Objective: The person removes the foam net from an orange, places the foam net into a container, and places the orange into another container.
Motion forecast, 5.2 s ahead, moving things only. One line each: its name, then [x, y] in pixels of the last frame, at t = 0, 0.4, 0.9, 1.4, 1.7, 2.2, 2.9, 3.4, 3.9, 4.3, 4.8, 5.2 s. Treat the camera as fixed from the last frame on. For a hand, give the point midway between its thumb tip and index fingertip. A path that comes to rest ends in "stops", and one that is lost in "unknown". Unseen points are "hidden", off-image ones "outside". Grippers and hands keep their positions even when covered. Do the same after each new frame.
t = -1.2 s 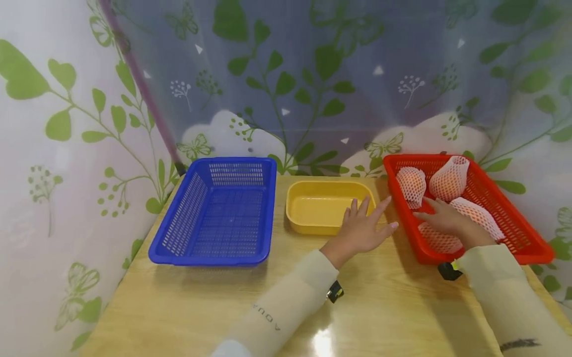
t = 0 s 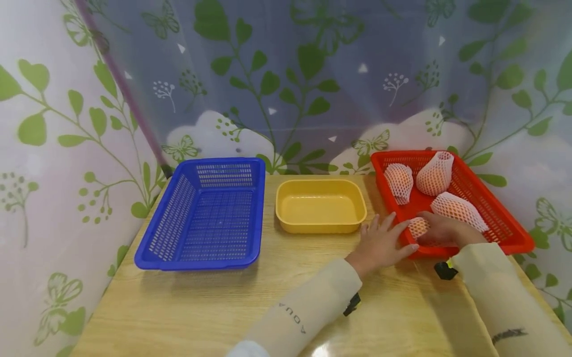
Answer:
orange: [425, 230] [426, 229] [430, 227] [435, 224] [435, 220] [418, 213] [375, 214] [356, 220] [345, 230] [339, 240] [323, 266] [320, 270]
white foam net: [421, 228] [422, 227] [426, 225] [435, 223] [435, 220] [421, 215] [379, 219] [358, 225] [347, 235] [342, 246] [325, 273] [323, 277]
left hand: [408, 229] [407, 230] [407, 229] [405, 222] [401, 205] [396, 196] [362, 199] [342, 213] [335, 222] [331, 231] [319, 254] [317, 257]
right hand: [409, 227] [410, 225] [415, 219] [422, 212] [421, 209] [406, 202] [370, 205] [357, 212] [345, 221] [338, 232] [321, 258] [317, 259]

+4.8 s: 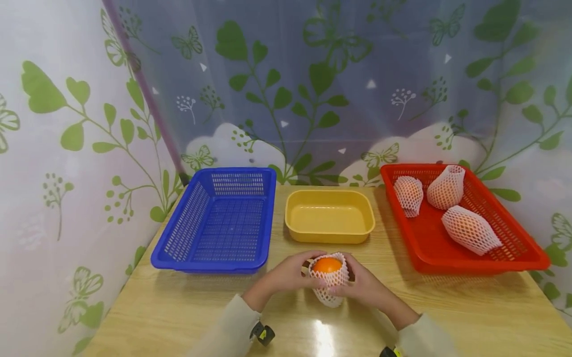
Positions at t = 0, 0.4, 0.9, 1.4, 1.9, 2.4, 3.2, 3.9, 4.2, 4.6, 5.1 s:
orange: [329, 273] [326, 277] [327, 278] [326, 277] [327, 282] stops

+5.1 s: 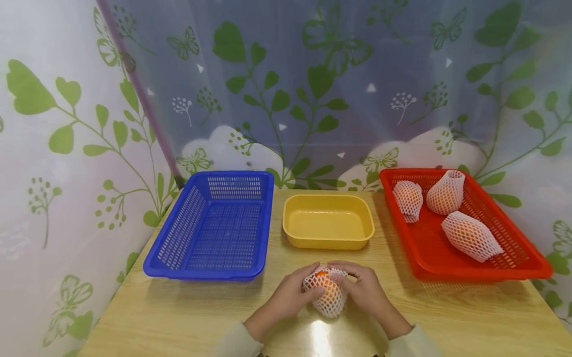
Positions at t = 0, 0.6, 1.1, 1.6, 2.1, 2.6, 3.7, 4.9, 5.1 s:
white foam net: [327, 293] [326, 289] [327, 284] [327, 285] [325, 284] stops

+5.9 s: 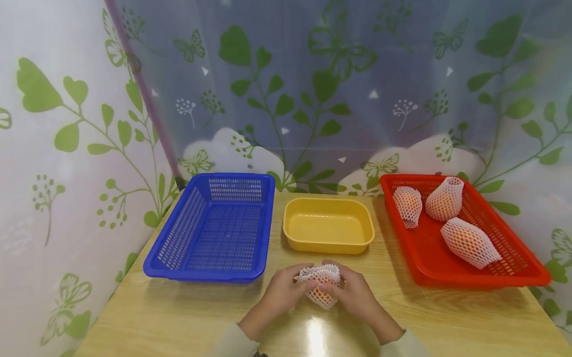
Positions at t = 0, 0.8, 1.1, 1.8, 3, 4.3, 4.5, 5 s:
left hand: [315, 268] [320, 273] [315, 275] [317, 278] [313, 274] [320, 278] [317, 280] [314, 279]

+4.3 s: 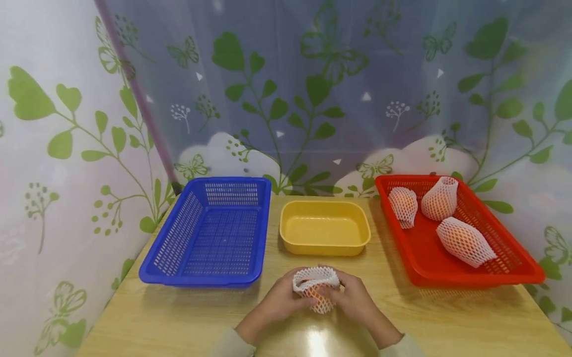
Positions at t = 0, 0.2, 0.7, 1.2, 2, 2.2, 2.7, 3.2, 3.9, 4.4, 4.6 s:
white foam net: [316, 287] [317, 285] [316, 280] [315, 283] [313, 279] [316, 277] [316, 278] [314, 276] [309, 268] [312, 266] [314, 265]
left hand: [317, 281] [314, 283] [311, 281] [316, 282] [309, 280] [307, 279] [311, 278] [314, 281] [306, 276] [313, 277] [319, 279]

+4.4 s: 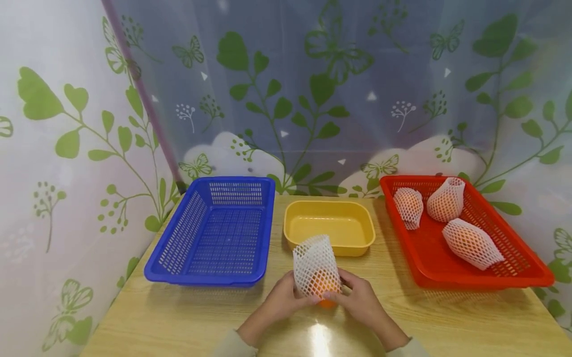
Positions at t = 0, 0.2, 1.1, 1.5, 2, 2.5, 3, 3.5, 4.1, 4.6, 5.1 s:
orange: [324, 289] [323, 290] [323, 293] [322, 293] [320, 294] [320, 294] [320, 295] [320, 295] [322, 294] [319, 293] [309, 288]
white foam net: [316, 267] [318, 266] [346, 244] [351, 228] [343, 214] [322, 214] [309, 223] stops
right hand: [324, 275] [325, 274] [353, 253] [358, 239] [348, 224] [332, 211] [317, 216] [312, 223] [304, 223] stops

